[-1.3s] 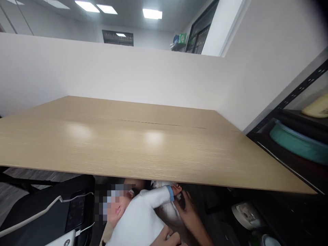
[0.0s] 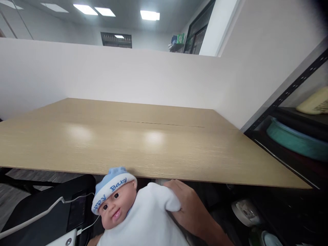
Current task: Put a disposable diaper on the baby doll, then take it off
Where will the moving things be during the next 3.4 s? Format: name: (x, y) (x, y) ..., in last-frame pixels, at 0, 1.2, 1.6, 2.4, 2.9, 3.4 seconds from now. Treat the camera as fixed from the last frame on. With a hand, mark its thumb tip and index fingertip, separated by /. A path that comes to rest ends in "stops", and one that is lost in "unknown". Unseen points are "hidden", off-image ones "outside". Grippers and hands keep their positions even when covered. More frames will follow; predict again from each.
baby doll in white outfit: (141, 229) (158, 156) (156, 136) (156, 121) stops
left hand: (122, 233)/(125, 205) (134, 149)/(132, 144) (138, 132)/(134, 129) (142, 119)/(137, 114) (141, 119)/(136, 115) (136, 120)/(132, 114)
right hand: (169, 198)/(163, 196) (178, 152)/(179, 152) (171, 134)/(172, 132) (169, 121)/(170, 119) (169, 120)/(169, 118) (172, 123)/(175, 117)

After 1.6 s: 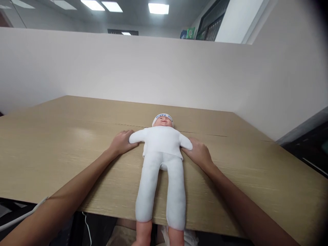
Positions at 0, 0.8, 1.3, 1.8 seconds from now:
baby doll in white outfit: (162, 148) (163, 126) stops
left hand: (139, 142)/(135, 136) (145, 124)/(139, 117) (144, 124)/(138, 118) (138, 124)/(133, 116)
right hand: (183, 146)/(184, 143) (180, 127)/(181, 124) (179, 125)/(180, 123) (184, 130)/(188, 123)

